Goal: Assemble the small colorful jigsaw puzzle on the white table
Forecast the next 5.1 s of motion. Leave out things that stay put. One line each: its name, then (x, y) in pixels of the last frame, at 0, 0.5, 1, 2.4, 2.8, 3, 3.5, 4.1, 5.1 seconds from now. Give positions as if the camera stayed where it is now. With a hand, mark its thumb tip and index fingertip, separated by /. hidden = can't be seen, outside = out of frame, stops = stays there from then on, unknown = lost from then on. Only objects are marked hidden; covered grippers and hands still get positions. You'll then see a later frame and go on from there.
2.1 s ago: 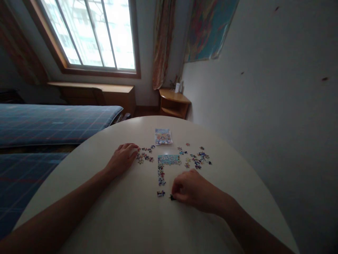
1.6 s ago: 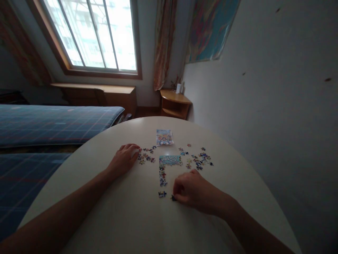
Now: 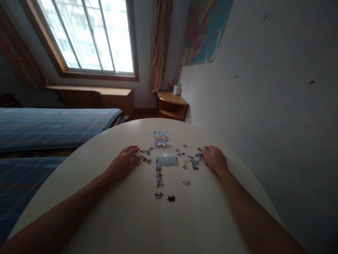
left hand: (139, 157)/(140, 151) (131, 156)/(135, 149) (133, 154)/(136, 150) (142, 163)/(147, 158) stops
right hand: (203, 150)/(204, 148) (203, 150)/(205, 148) (203, 150)/(205, 148) (205, 149)/(204, 150) (207, 158)/(209, 160) (206, 164)/(206, 164) (207, 165)/(206, 162) (206, 162)/(205, 162) (201, 167)/(201, 166)

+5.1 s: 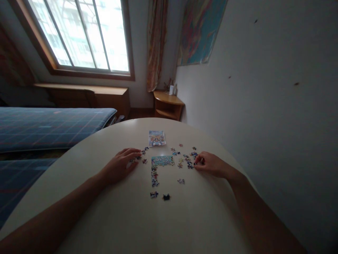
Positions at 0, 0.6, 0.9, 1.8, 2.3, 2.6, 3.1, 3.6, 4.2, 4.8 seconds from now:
dark and cream jigsaw piece: (195, 164) (188, 166) (174, 174) (164, 197) (162, 196) (163, 196) hidden hidden hidden hidden
left hand: (138, 161)/(142, 156) (157, 215)/(173, 203) (159, 198)/(169, 192) (161, 195)/(159, 197) (159, 203)/(164, 200) (158, 202)/(164, 198) (158, 207)/(166, 199) stops
right hand: (196, 166)/(196, 165) (190, 167)/(190, 168) (176, 173)/(173, 173) (168, 191)/(164, 184) (173, 198)/(172, 196) (174, 197)/(172, 196) (186, 167)/(184, 168) (196, 156)/(194, 155) (200, 154)/(196, 154) (197, 153)/(194, 152)

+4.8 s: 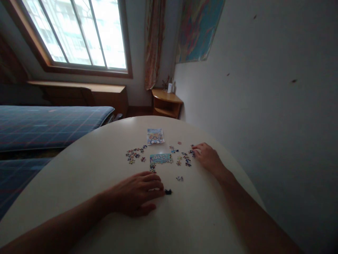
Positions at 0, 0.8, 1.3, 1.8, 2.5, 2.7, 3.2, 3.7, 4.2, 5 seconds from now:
navy and orange jigsaw piece: (193, 150) (197, 181) (178, 194) (175, 192) (173, 191) (173, 191) (176, 189) stops
right hand: (195, 151)/(192, 150) (199, 182)/(198, 180) (184, 196)/(180, 194) (181, 195)/(176, 193) (178, 194)/(173, 192) (178, 190)/(174, 191) (195, 158)/(194, 159) (195, 159)/(195, 160) (196, 155)/(196, 156) (186, 157)/(183, 156)

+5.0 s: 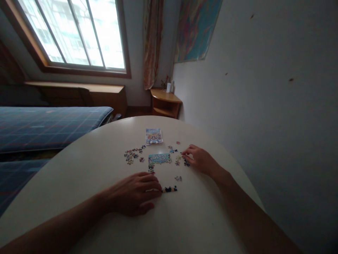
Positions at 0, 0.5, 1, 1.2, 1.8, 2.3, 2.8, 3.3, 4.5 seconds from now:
light blue jigsaw piece: (172, 151) (172, 151) (171, 151) (173, 155) (181, 163) (185, 171) (174, 175) (168, 184) (168, 185)
right hand: (185, 156)/(182, 156) (181, 159)/(177, 155) (177, 160)/(169, 152) (178, 160)/(172, 156) (187, 167)/(180, 165) (187, 174)/(186, 172) (174, 176)/(174, 176) (165, 183)/(165, 183) (173, 176)/(174, 176)

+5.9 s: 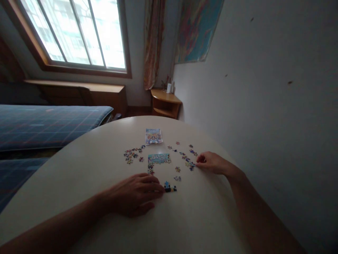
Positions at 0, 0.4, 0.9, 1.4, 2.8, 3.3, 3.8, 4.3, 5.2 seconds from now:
blue and black jigsaw piece: hidden hidden hidden (183, 168) (172, 182) (173, 183) stops
left hand: (153, 205)/(164, 199) (154, 204)/(165, 198) (154, 205)/(165, 198) (154, 205)/(164, 198) (154, 206)/(165, 198) (154, 205)/(165, 198) (154, 205)/(166, 197) (155, 205)/(167, 197) (134, 158)/(140, 148)
right hand: (196, 165)/(197, 165) (197, 166)/(198, 164) (198, 167)/(198, 166) (182, 170)/(179, 169) (175, 183)/(170, 185) (174, 178)/(173, 178) (179, 172)/(178, 163) (178, 172)/(178, 158) (189, 149)/(188, 145)

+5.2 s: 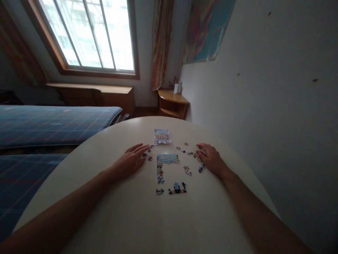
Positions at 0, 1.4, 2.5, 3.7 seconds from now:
yellowish multicolored jigsaw piece: hidden (192, 161) (187, 161) (174, 173)
left hand: (144, 157)/(149, 147) (133, 150)/(136, 145) stops
right hand: (198, 151)/(197, 146) (212, 151)/(207, 147) (188, 164)/(184, 162) (175, 174)/(172, 173)

